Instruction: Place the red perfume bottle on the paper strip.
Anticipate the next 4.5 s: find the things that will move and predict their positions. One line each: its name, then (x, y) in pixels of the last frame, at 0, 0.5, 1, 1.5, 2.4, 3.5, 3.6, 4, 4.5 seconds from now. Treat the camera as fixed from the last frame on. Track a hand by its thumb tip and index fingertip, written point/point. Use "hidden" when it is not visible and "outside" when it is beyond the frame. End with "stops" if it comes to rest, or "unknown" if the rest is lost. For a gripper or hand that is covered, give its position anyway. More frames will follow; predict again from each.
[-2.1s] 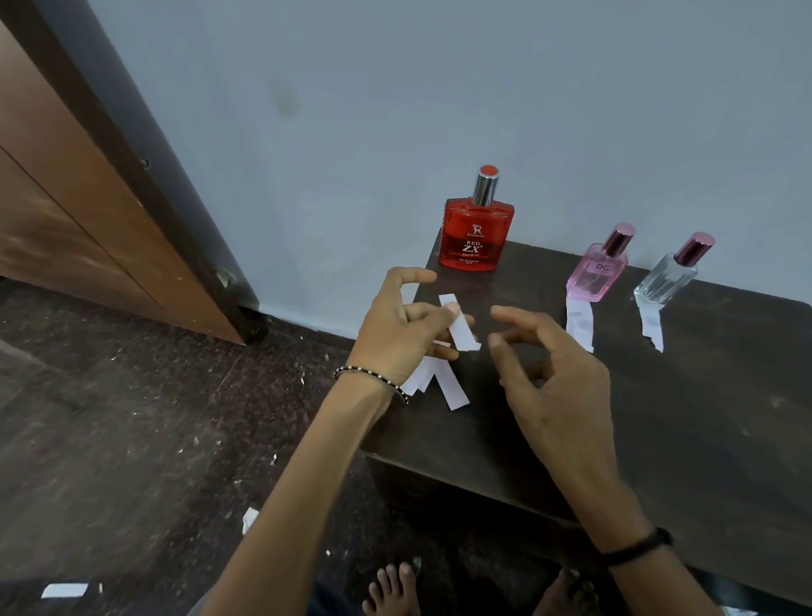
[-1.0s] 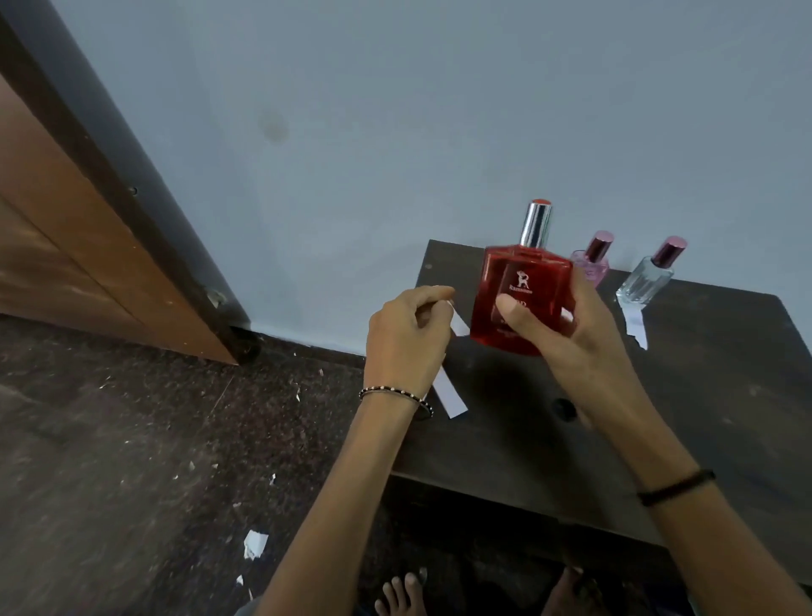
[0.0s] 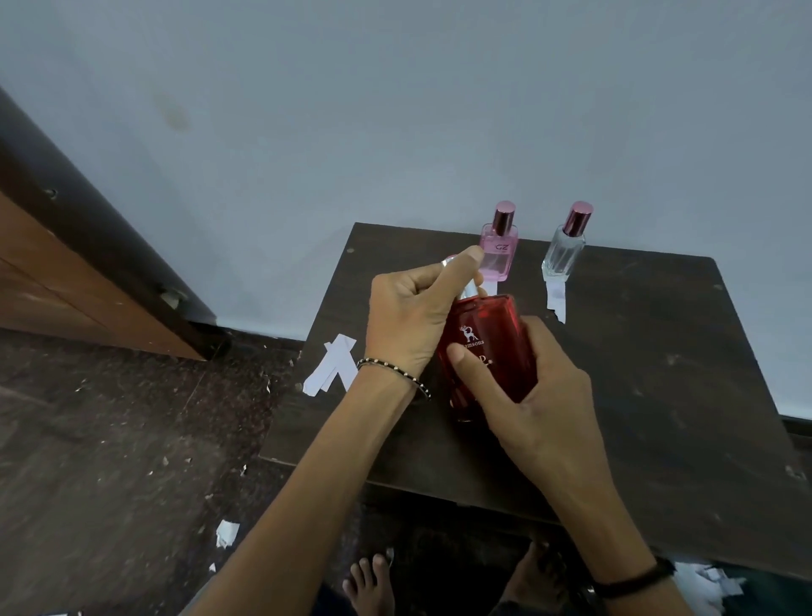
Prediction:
red perfume bottle: (487, 349) (503, 364) (498, 366) (554, 363) (515, 365) (513, 368) (517, 366) (597, 367) (628, 364)
silver perfume cap: (461, 277) (469, 289) (435, 272) (463, 285) (481, 302) (478, 304) (479, 302) (473, 291) (484, 291)
single white paper strip: hidden hidden (444, 297) (473, 310) (494, 321) (493, 325) (495, 324) (498, 310) (506, 307)
left hand: (478, 254)/(481, 290) (479, 259)/(468, 306) (440, 240)/(446, 269) (475, 250)/(481, 278) (500, 270)/(502, 296) (496, 273)/(495, 298) (497, 273)/(496, 300) (487, 258)/(488, 284) (496, 255)/(499, 279)
right hand: (461, 346)/(481, 314) (488, 344)/(474, 326) (479, 359)/(483, 331) (576, 321)/(501, 299) (469, 388)/(507, 298) (467, 389)/(506, 300) (470, 390)/(520, 290) (591, 337)/(545, 315) (651, 332)/(587, 311)

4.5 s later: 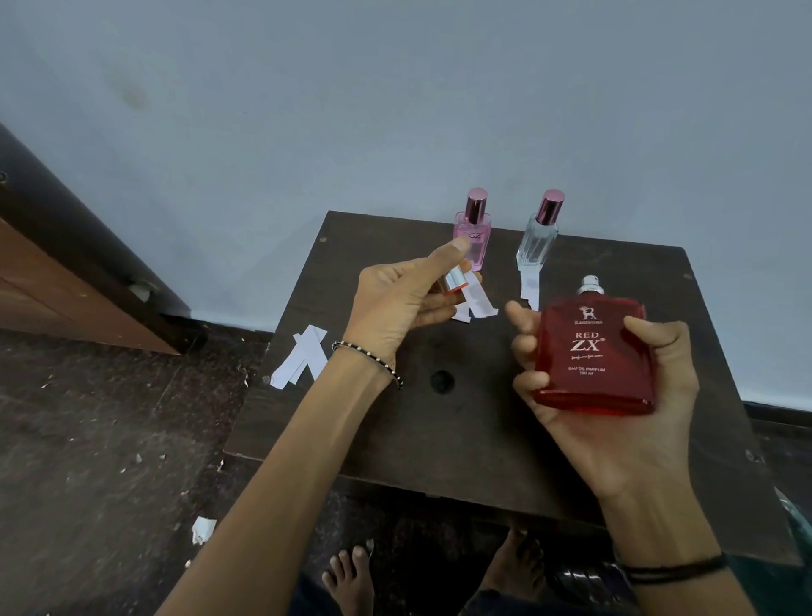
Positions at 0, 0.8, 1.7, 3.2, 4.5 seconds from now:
red perfume bottle: (593, 352) (539, 366) (506, 365) (709, 335) (710, 332)
silver perfume cap: (453, 279) (449, 285) (478, 293) (745, 250) (742, 256)
single white paper strip: (477, 296) (479, 298) hidden (584, 306) (612, 288)
left hand: (466, 243)/(470, 267) (466, 250)/(466, 279) (500, 273)/(497, 308) (576, 297)/(567, 284) (617, 314)/(612, 291)
right hand: (617, 319)/(554, 299) (527, 354)/(509, 351) (487, 364)/(484, 352) (700, 315)/(717, 310) (697, 316)/(712, 311)

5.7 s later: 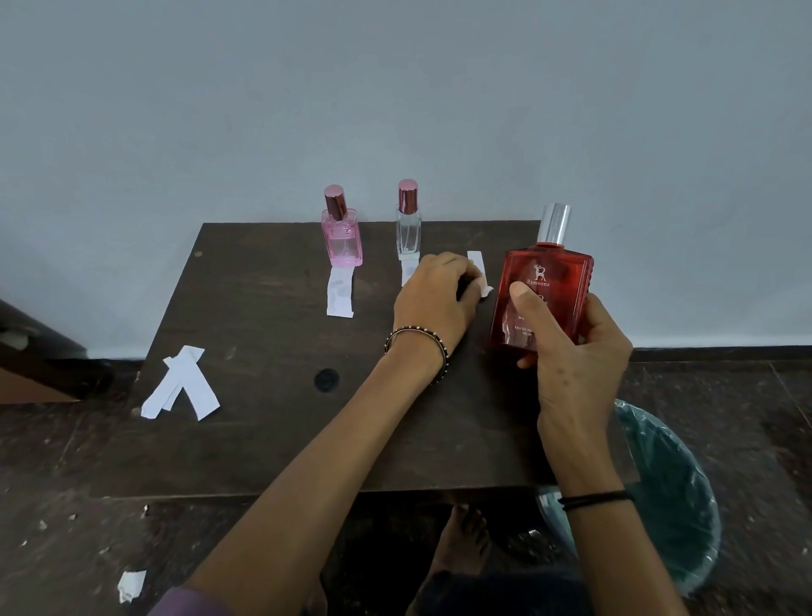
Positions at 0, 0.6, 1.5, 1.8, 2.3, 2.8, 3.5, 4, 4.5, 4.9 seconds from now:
red perfume bottle: (542, 295) (525, 268) (486, 219) (487, 225) (486, 224) (484, 223) (485, 224) (484, 218) stops
silver perfume cap: (553, 225) (534, 195) (488, 159) (499, 175) (499, 176) (495, 174) (496, 175) (496, 167) (489, 168) (489, 166)
single white paper strip: (478, 272) (476, 272) (474, 285) (473, 285) (473, 281) (471, 283) (472, 281) (472, 271) (461, 263) (460, 262)
left hand: (473, 278)/(478, 279) (478, 291)/(470, 258) (475, 296)/(459, 285) (465, 291)/(462, 281) (485, 287)/(466, 279) (469, 295)/(463, 274) (473, 293)/(468, 278) (483, 292)/(474, 279) (492, 298)/(464, 292) (487, 297)/(465, 281)
right hand: (528, 281)/(549, 274) (511, 260)/(538, 239) (471, 220)/(489, 191) (475, 235)/(489, 204) (474, 247)/(489, 204) (471, 247)/(485, 203) (474, 250)/(487, 209) (476, 245)/(489, 205) (469, 244)/(484, 201) (469, 250)/(487, 200)

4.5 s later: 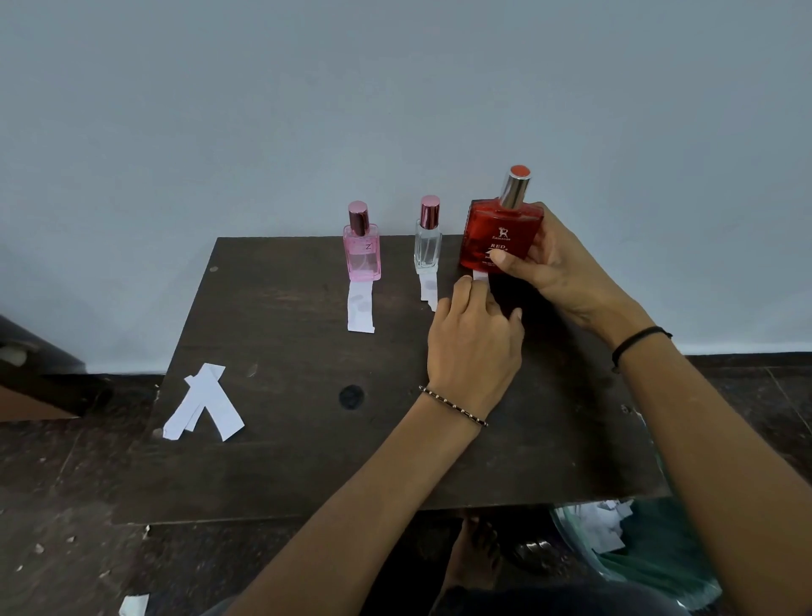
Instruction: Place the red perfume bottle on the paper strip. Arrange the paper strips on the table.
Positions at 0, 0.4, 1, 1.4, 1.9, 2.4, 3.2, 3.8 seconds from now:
left hand: (514, 313)/(483, 306) (508, 311)/(484, 295) (472, 345)/(463, 325) (259, 413)/(254, 378) (116, 474)/(106, 406) (123, 461)/(108, 394) (122, 459)/(101, 391) (116, 457)/(93, 391)
right hand: (489, 258)/(502, 216) (488, 264)/(504, 214) (505, 348)/(523, 297) (310, 423)/(311, 378) (198, 490)/(206, 415) (232, 467)/(234, 408) (182, 477)/(202, 385) (176, 463)/(184, 383)

